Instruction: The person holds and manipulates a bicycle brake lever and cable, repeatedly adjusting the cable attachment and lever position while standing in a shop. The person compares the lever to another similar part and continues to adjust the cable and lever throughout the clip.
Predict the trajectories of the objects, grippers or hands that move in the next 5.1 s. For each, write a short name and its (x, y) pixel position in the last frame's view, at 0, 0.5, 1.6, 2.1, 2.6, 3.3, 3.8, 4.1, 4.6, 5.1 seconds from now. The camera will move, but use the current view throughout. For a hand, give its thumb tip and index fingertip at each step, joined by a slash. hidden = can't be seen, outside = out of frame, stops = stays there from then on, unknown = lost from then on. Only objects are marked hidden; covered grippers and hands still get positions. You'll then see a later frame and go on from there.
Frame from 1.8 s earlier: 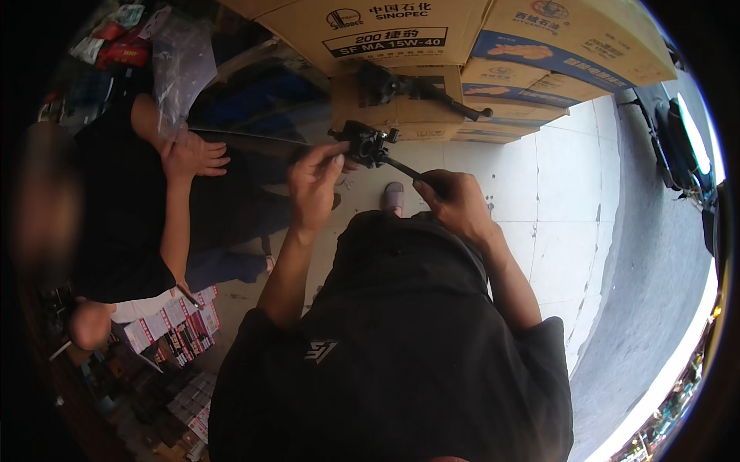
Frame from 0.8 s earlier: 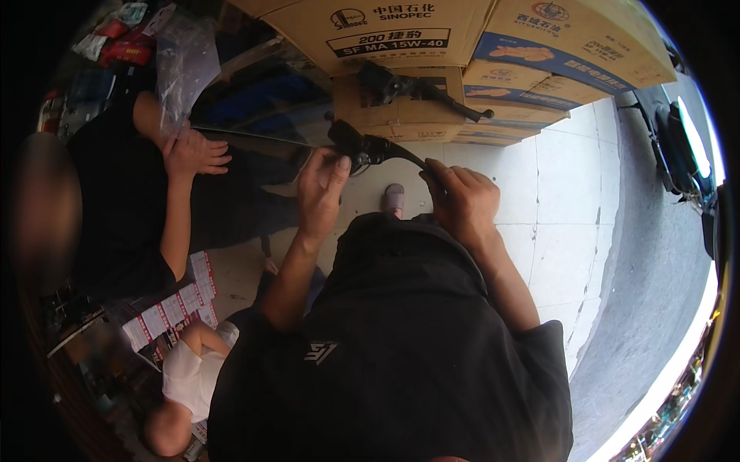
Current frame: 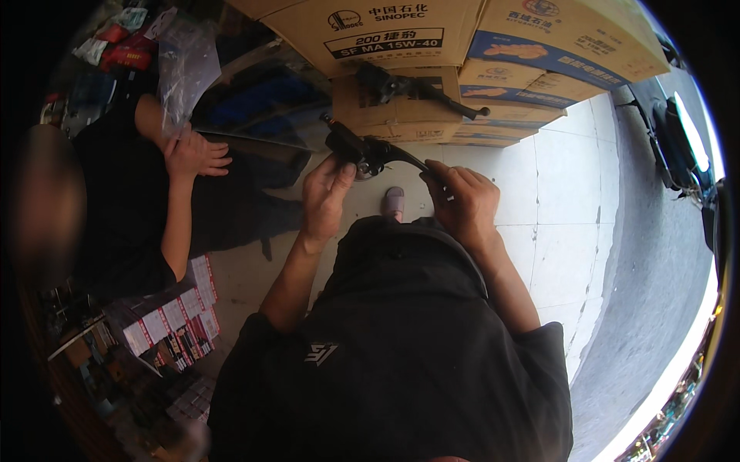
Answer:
glossy black brake lever assembly with wire: (377, 150) (381, 127) (374, 110) stops
left hand: (350, 164)/(364, 153) (350, 135)/(364, 145) (331, 86)/(340, 115) (333, 86)/(342, 114) (330, 82)/(343, 93) (332, 83)/(344, 92) (333, 82)/(345, 94) stops
right hand: (427, 178)/(431, 164) (454, 153)/(466, 139) (453, 94)/(453, 98) (455, 85)/(452, 94) (456, 86)/(454, 92) (456, 89)/(454, 97) (458, 90)/(455, 100) (458, 91)/(455, 100) (458, 93)/(455, 99) (457, 98)/(456, 102)

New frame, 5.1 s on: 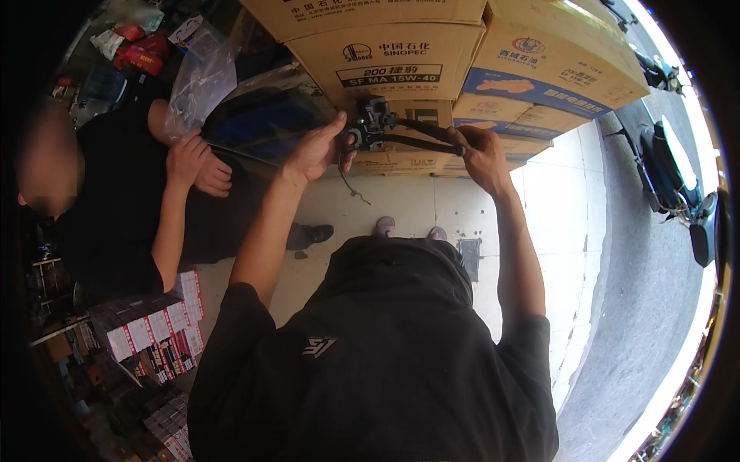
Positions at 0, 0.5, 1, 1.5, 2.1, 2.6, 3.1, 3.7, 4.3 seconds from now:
glossy black brake lever assembly with wire: (376, 139) (375, 143) (368, 145) (369, 147) (369, 148) (377, 157) (372, 164) (382, 169) (387, 171)
left hand: (341, 112)/(351, 124) (343, 119)/(354, 134) (337, 129)/(344, 152) (338, 137)/(348, 159) (338, 142)/(347, 160) (350, 153)/(357, 169) (354, 171)/(361, 171) (373, 197)/(366, 175) (378, 197)/(372, 178)
right hand: (450, 129)/(449, 133) (447, 137)/(449, 139) (450, 144)/(449, 139) (450, 149)/(452, 141) (468, 144)/(477, 136) (423, 186)/(424, 190) (410, 196)/(412, 190) (424, 195)/(422, 181) (428, 202)/(428, 188)

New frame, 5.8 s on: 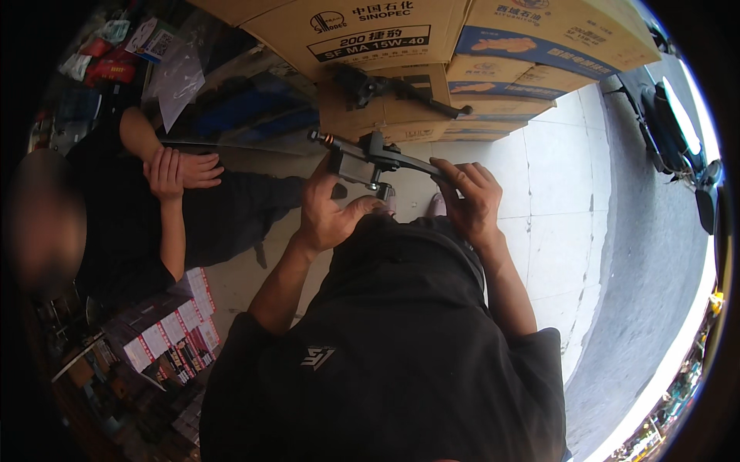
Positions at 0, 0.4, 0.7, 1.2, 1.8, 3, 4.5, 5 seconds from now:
glossy black brake lever assembly with wire: (379, 157) (381, 169) (378, 173) (378, 169) (375, 157) (381, 160) (356, 118) (365, 106)
dusty black brake lever assembly: (385, 88) (385, 88) (385, 88) (385, 88) (385, 88) (385, 88) (396, 84) (412, 95)
left hand: (384, 203)/(365, 160) (388, 211)/(367, 150) (387, 212)/(368, 152) (386, 211)/(367, 148) (378, 203)/(362, 161) (366, 162)/(365, 182) (326, 116)/(339, 126) (342, 106)/(346, 113)
right hand: (439, 180)/(435, 159) (446, 184)/(439, 163) (447, 184)/(440, 163) (445, 183)/(441, 162) (438, 181)/(435, 161) (393, 176)/(391, 159) (436, 103)/(439, 97) (439, 136)/(444, 133)

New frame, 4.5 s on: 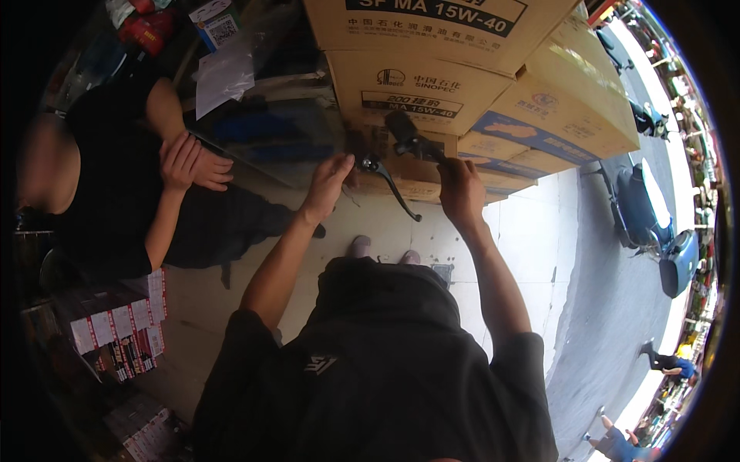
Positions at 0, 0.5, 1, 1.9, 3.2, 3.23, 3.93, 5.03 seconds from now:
dusty black brake lever assembly: (416, 144) (429, 158) (398, 166) (416, 160) (420, 151) stops
left hand: (349, 156)/(356, 169) (363, 151)/(362, 159) (363, 158)/(354, 158) (367, 169)/(357, 159) (364, 172)/(352, 163) (364, 171)/(352, 163) (362, 168)/(351, 157) (365, 174)/(355, 162)
right hand: (443, 168)/(446, 163) (442, 196)/(444, 195) (416, 201)/(420, 197) (432, 197)/(436, 193) (443, 175)/(446, 167) (442, 174)/(445, 165) (447, 175)/(454, 161) (410, 202)/(416, 203)

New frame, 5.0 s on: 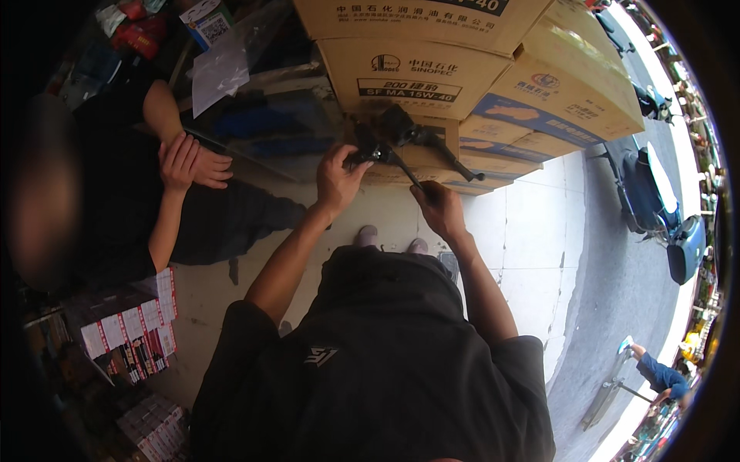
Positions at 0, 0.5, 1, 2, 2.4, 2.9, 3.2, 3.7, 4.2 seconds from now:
glossy black brake lever assembly with wire: (385, 152) (385, 154) (379, 152) (378, 166) (381, 166) (376, 160) (379, 150) stops
dusty black brake lever assembly: (419, 135) (419, 135) (417, 134) (409, 153) (407, 155) (406, 146) stops
left hand: (367, 162)/(356, 151) (400, 188)/(401, 186) (404, 173)/(411, 177) (397, 185)/(405, 194) (400, 188)/(407, 194) (398, 174)/(407, 179) (401, 161)/(407, 168) (401, 160)/(405, 164) (401, 160)/(404, 161)
right hand: (414, 190)/(420, 190) (412, 191)/(415, 188) (448, 165)/(455, 155) (416, 204)/(420, 213) (412, 208)/(418, 213) (417, 192)/(416, 199) (418, 178)/(414, 186) stops

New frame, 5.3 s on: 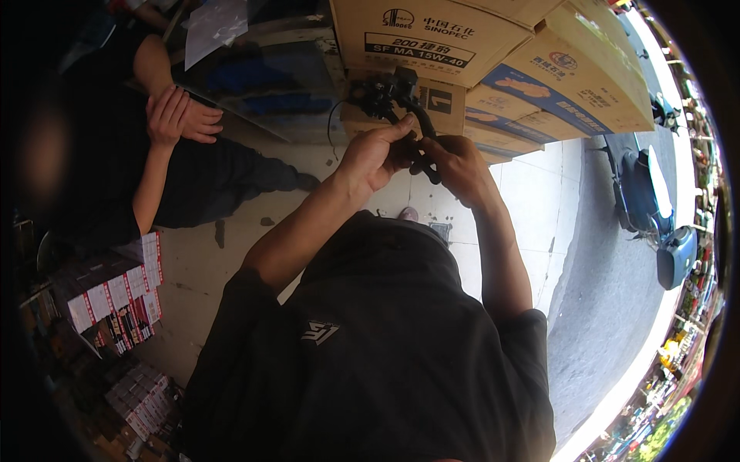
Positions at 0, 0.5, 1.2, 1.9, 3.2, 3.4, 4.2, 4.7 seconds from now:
glossy black brake lever assembly with wire: (382, 106) (382, 106) (384, 108) (382, 110) (381, 122) (385, 117) (376, 119) (343, 135)
dusty black brake lever assembly: (410, 102) (410, 102) (411, 102) (409, 103) (408, 114) (417, 115) (422, 112) (437, 128)
left hand: (407, 116)/(410, 128) (408, 116)/(413, 130) (408, 117)/(415, 131) (408, 124)/(415, 132) (397, 150)/(400, 157) (394, 148)/(396, 154) (374, 135)/(379, 153) (343, 154)/(348, 174)
right hand: (424, 135)/(418, 150) (424, 134)/(419, 151) (424, 138)/(416, 151) (421, 146)/(416, 161) (407, 165)/(406, 177) (414, 161)/(410, 172) (403, 156)/(392, 159) (410, 177)/(407, 181)

